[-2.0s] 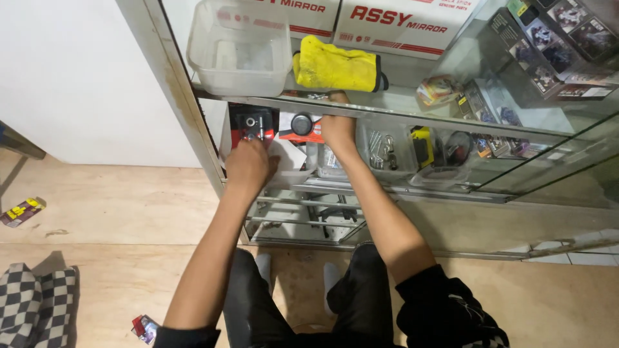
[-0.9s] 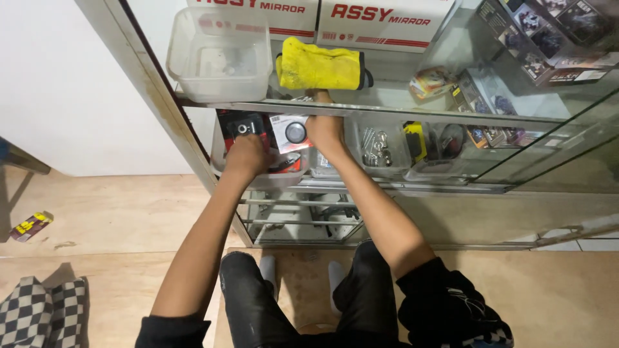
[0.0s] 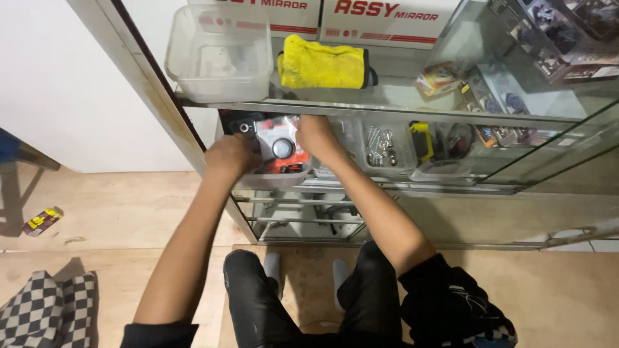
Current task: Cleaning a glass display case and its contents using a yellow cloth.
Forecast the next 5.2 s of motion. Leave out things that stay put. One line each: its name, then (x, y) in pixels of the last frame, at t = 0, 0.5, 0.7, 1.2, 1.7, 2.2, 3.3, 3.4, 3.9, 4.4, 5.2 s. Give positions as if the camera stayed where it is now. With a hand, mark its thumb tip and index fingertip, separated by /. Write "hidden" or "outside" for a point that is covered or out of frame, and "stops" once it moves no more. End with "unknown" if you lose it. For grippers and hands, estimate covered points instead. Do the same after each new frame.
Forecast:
white-orange package with round black part: (282, 148) (278, 163) stops
black-red package with metal part: (243, 127) (243, 127) (243, 126) (246, 117) (254, 117) (242, 120) hidden hidden hidden hidden hidden
white-orange package with black knob: hidden hidden hidden (279, 127) (277, 127) (283, 126) (283, 143) (284, 145) (280, 140) stops
white-red package with round black cap: hidden hidden hidden hidden hidden hidden hidden hidden hidden (296, 121) (315, 112)
left hand: (264, 159)/(242, 149) (244, 149)/(241, 158) (241, 147)/(240, 158) (242, 152)/(236, 156) (243, 131)/(247, 112) (243, 133)/(247, 121) (250, 130)/(250, 110) (255, 129)/(251, 110) (264, 129)/(252, 109) (272, 126)/(257, 116) (260, 111)/(260, 107)
right hand: (299, 125)/(297, 108) (266, 119)/(267, 101) (250, 116)/(257, 95) (264, 97)/(277, 67) (292, 122)/(285, 107) (290, 143)/(286, 140) (286, 113)/(279, 108) (289, 117)/(284, 111) (299, 115)/(294, 102) (306, 91)/(305, 79) (336, 74)/(337, 62)

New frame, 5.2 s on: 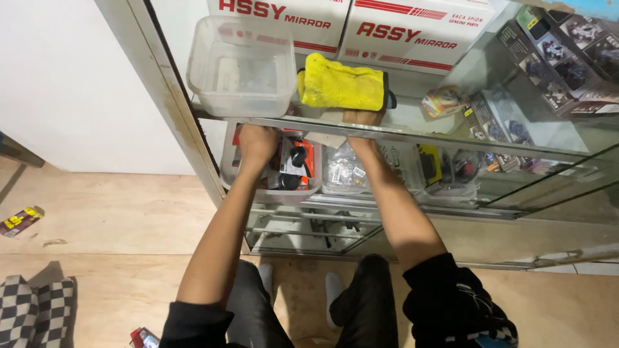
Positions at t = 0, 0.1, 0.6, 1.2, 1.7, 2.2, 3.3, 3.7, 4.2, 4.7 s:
large clear tub of carded parts: (273, 166) (273, 166) (273, 166) (273, 166) (273, 166) (273, 166) (273, 166) (264, 157) (261, 150) (261, 149)
clear tub of metal bolts: (398, 165) (398, 165) (398, 165) (398, 165) (398, 165) (398, 165) (398, 165) (398, 165) (389, 157) (389, 153)
white-red package with round black cap: (329, 132) (331, 135) (335, 133) (266, 144) (249, 154) (252, 167) stops
left hand: (269, 123)/(269, 119) (280, 125)/(279, 118) (264, 131)/(263, 135) (263, 208)/(237, 184) (264, 226)/(235, 203) (251, 276)/(224, 254) (273, 247)/(257, 223) (277, 194)/(264, 177) (279, 183)/(262, 170) (280, 185)/(263, 170)
right hand: (349, 93)/(352, 81) (351, 95)/(352, 84) (342, 116)/(342, 114) (290, 157)/(270, 144) (235, 173)/(239, 160) (298, 229)/(299, 211) (393, 249)/(398, 240) (357, 194)/(368, 175) (349, 184)/(351, 180) (356, 186)/(349, 185)

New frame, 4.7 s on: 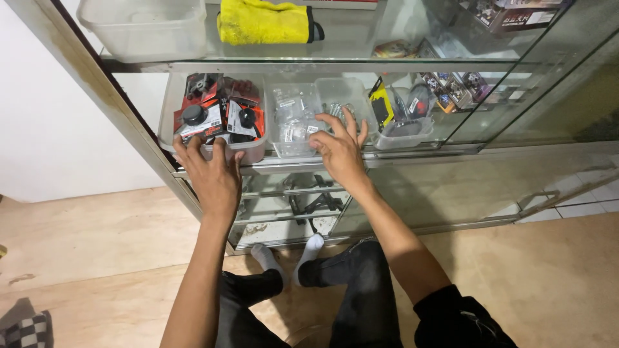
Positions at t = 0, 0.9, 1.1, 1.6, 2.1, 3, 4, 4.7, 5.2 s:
clear tub of metal bolts: (341, 104) (342, 111) (342, 113) (351, 123) stops
left hand: (243, 153)/(222, 140) (241, 155)/(220, 146) (241, 157)/(219, 150) (272, 251)/(246, 235) (270, 283)/(250, 270) (269, 287)/(250, 276) stops
right hand: (319, 145)/(311, 144) (355, 145)/(340, 135) (350, 143)/(340, 135) (291, 153)/(283, 138) (293, 156)/(288, 140) (357, 149)/(343, 139) (419, 142)/(430, 132) (410, 146)/(414, 139) (406, 148)/(415, 142)

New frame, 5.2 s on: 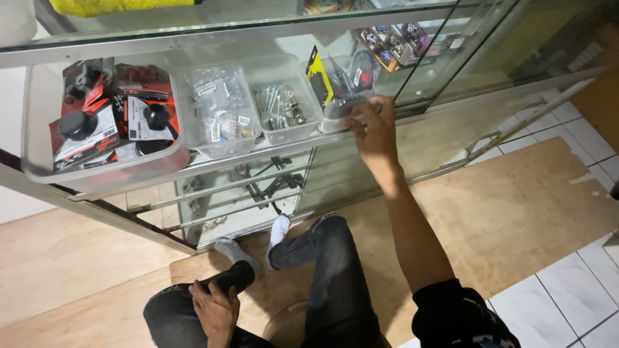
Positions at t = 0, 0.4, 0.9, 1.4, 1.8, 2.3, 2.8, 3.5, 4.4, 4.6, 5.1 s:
yellow cloth with dark trim: (118, 5) (118, 5) (118, 5) (118, 5) outside (147, 19) (346, 162) (231, 198) (311, 145) (183, 200) (332, 144)
left hand: (233, 289)/(208, 283) (233, 289)/(209, 284) (233, 289)/(211, 283) (238, 289)/(215, 284) (234, 289)/(214, 284) (234, 291)/(213, 285) (183, 269)/(148, 266) (196, 294)/(169, 289) (200, 290)/(175, 288) (200, 291)/(177, 288) (224, 274)/(210, 259)
right hand: (346, 121)/(353, 113) (344, 121)/(353, 113) (342, 124)/(356, 109) (154, 30)/outside (98, 31)/outside (180, 59)/outside (326, 165)/(335, 147) (240, 215)/(247, 182) (292, 162)/(322, 153) (226, 206)/(217, 180) (318, 164)/(341, 145)

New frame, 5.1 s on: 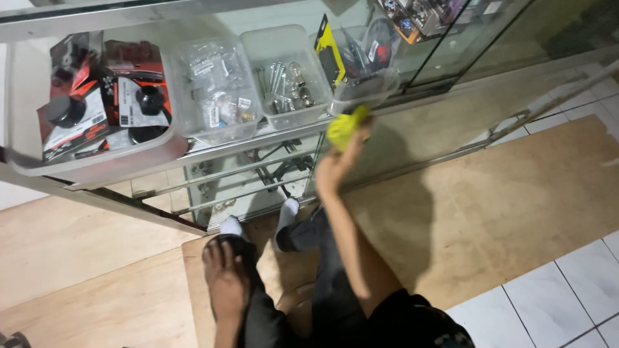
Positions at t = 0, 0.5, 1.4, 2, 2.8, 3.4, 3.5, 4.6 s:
yellow cloth with dark trim: (347, 127) (378, 137) (204, 170) (99, 225) (301, 162) (366, 142) (324, 149) (289, 154)
right hand: (332, 148)/(356, 128) (363, 147)/(392, 133) (205, 194)/(214, 161) (134, 219)/(97, 209) (296, 171)/(291, 159) (360, 157)/(363, 133) (330, 165)/(322, 139) (303, 170)/(290, 137)

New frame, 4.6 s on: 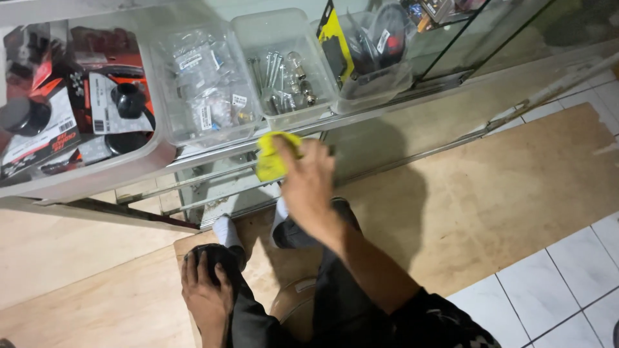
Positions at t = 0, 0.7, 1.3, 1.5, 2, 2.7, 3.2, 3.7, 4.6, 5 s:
yellow cloth with dark trim: (277, 156) (316, 142) (193, 181) (258, 160) (381, 119) (387, 170) (336, 198) (393, 116) (270, 177) (213, 157)
left hand: (217, 265)/(203, 253) (213, 269)/(199, 257) (212, 270)/(198, 257) (211, 269)/(197, 257) (209, 267)/(195, 254) (210, 269)/(194, 257) (207, 274)/(192, 262) stops
right hand: (293, 173)/(277, 138) (330, 159)/(322, 121) (224, 192)/(195, 157) (281, 173)/(262, 139) (395, 130)/(396, 97) (399, 158)/(379, 151) (347, 178)/(320, 185) (377, 132)/(399, 122) (289, 177)/(287, 159) (240, 157)/(224, 142)

